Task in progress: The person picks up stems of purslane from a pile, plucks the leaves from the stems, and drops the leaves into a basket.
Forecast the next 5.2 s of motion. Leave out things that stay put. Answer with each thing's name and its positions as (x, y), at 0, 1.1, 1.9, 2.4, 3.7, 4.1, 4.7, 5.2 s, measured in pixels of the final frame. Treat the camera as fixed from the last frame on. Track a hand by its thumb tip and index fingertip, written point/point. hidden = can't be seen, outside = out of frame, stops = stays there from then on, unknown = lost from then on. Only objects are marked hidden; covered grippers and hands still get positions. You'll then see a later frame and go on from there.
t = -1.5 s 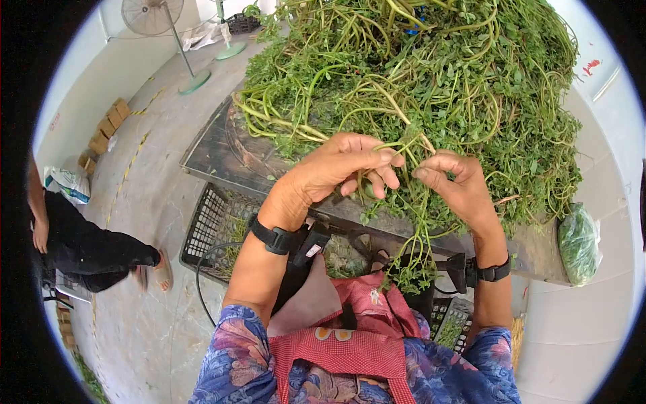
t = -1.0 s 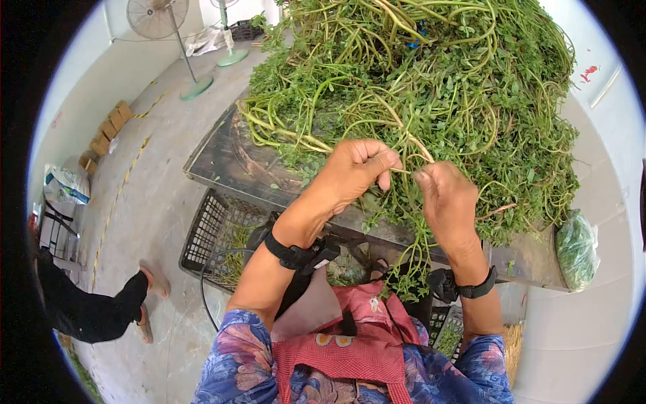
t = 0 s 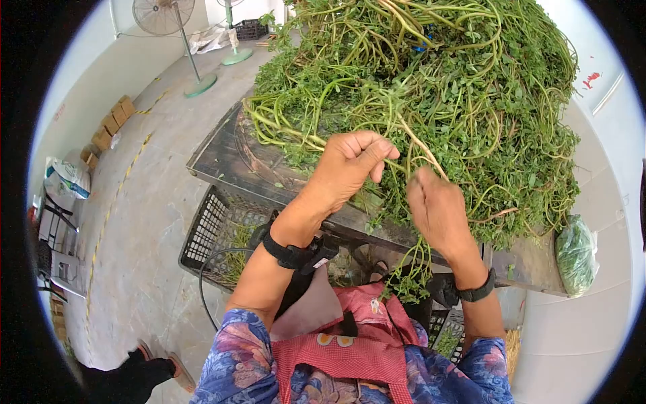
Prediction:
thin green purslane stem: (397, 165) (395, 172) (412, 162) (413, 160) (427, 229) hidden hidden hidden
branched purslane stem with reddish base: (497, 215) (497, 215) (497, 215) (497, 215) (497, 215) (513, 216) (497, 198) (489, 186)
left hand: (390, 144)/(396, 156) (395, 176)/(394, 181) (407, 170)/(409, 188) (402, 174)/(399, 189) (452, 157)/(444, 187) (493, 201)/(486, 207) (511, 168)/(511, 168) (492, 169)/(491, 159)
right hand: (414, 186)/(418, 186) (417, 174)/(414, 163) (422, 160)/(412, 163) (479, 141)/(471, 140) (530, 228)/(524, 225) (506, 226)/(503, 220) (500, 215)/(501, 204) (495, 222)/(498, 217)

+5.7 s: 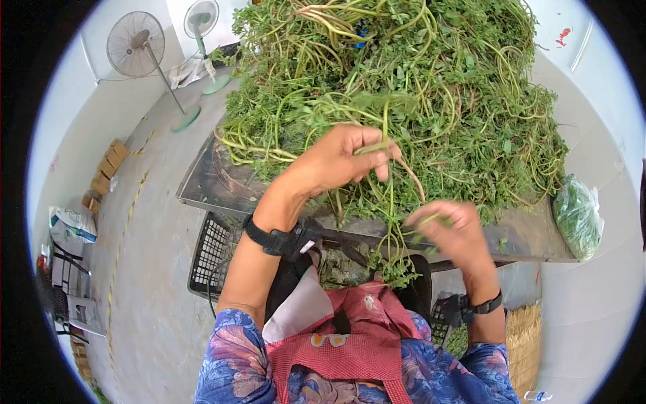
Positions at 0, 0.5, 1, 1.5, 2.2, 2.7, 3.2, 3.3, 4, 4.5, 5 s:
branched purslane stem with reddish base: (378, 147) (363, 157) (331, 143) (338, 150) (334, 156) (343, 162) (352, 161) (351, 161) (339, 157) (349, 167) (344, 160)
left hand: (389, 156)/(397, 155) (370, 169)/(379, 170) (341, 145)/(354, 151) (352, 161)/(359, 152) (348, 159)/(352, 155) (353, 168)/(360, 168) (352, 173)/(359, 174) (351, 170)/(359, 173) (348, 162)/(357, 162) (352, 173)/(356, 165) (349, 164)/(351, 163)
right hand: (413, 226)/(407, 221) (384, 154)/(374, 155) (436, 133)/(429, 134) (405, 152)/(401, 149) (383, 160)/(380, 169) (393, 152)/(388, 141) (381, 157)/(375, 140) (381, 159)/(377, 146) (414, 130)/(411, 134) (368, 164)/(356, 151) (397, 126)/(398, 124)

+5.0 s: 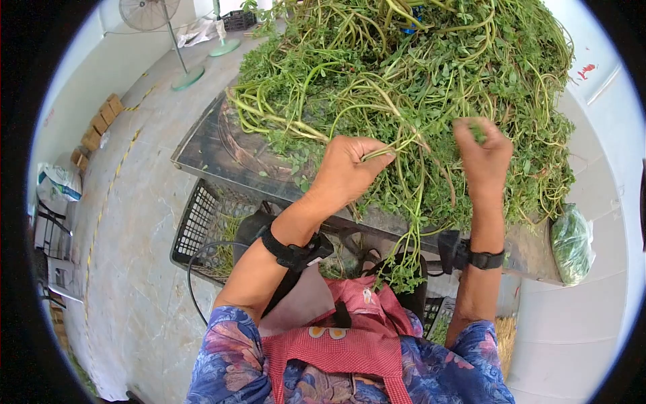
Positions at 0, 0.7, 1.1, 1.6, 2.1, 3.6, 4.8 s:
branched purslane stem with reddish base: (386, 149) (391, 145) (396, 148) (375, 135) (395, 145) (418, 133) (387, 111)
left hand: (390, 156)/(391, 154) (391, 154)/(397, 147) (391, 155)/(396, 145) (384, 133)/(397, 144) (394, 150)/(407, 164) (434, 139)/(424, 141) (396, 119)/(406, 99)
right hand: (452, 127)/(451, 125) (428, 142)/(419, 141) (411, 153)/(401, 157) (465, 138)/(462, 142) (434, 145)/(430, 138) (495, 338)/(492, 341) (434, 125)/(422, 134)

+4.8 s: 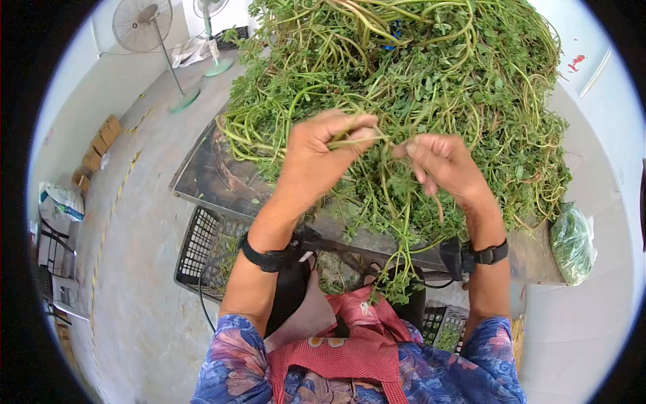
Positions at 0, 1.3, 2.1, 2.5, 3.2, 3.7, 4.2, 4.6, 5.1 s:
branched purslane stem with reddish base: (363, 138) (368, 160) (378, 177) (378, 174) (373, 170) (359, 167) (356, 166) (366, 170) (374, 177)
left hand: (372, 146)/(380, 125) (374, 166)/(377, 166) (378, 184)/(376, 180) (378, 177)/(367, 178) (378, 172)/(373, 178) (377, 166)/(377, 172) (364, 154)/(372, 162) (370, 156)/(378, 165) (374, 170)/(381, 177)
right hand: (412, 147)/(402, 156) (406, 157)/(406, 143) (419, 157)/(403, 144) (422, 148)/(425, 145) (419, 150)/(414, 135) (458, 115)/(454, 115) (431, 154)/(419, 150) (398, 192)/(384, 186) (397, 191)/(395, 196)

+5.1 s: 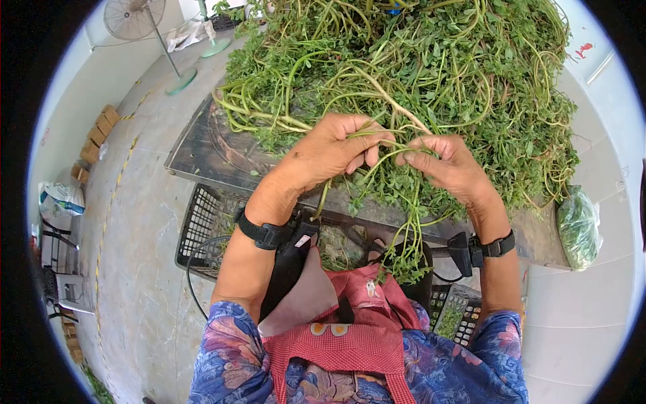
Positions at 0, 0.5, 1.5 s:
branched purslane stem with reddish base: (382, 141) (403, 137) (397, 139)
left hand: (382, 133)/(389, 142) (407, 143)/(400, 147) (398, 144)/(397, 149)
right hand: (407, 157)/(404, 162) (418, 128)/(426, 126) (415, 151)/(410, 149)

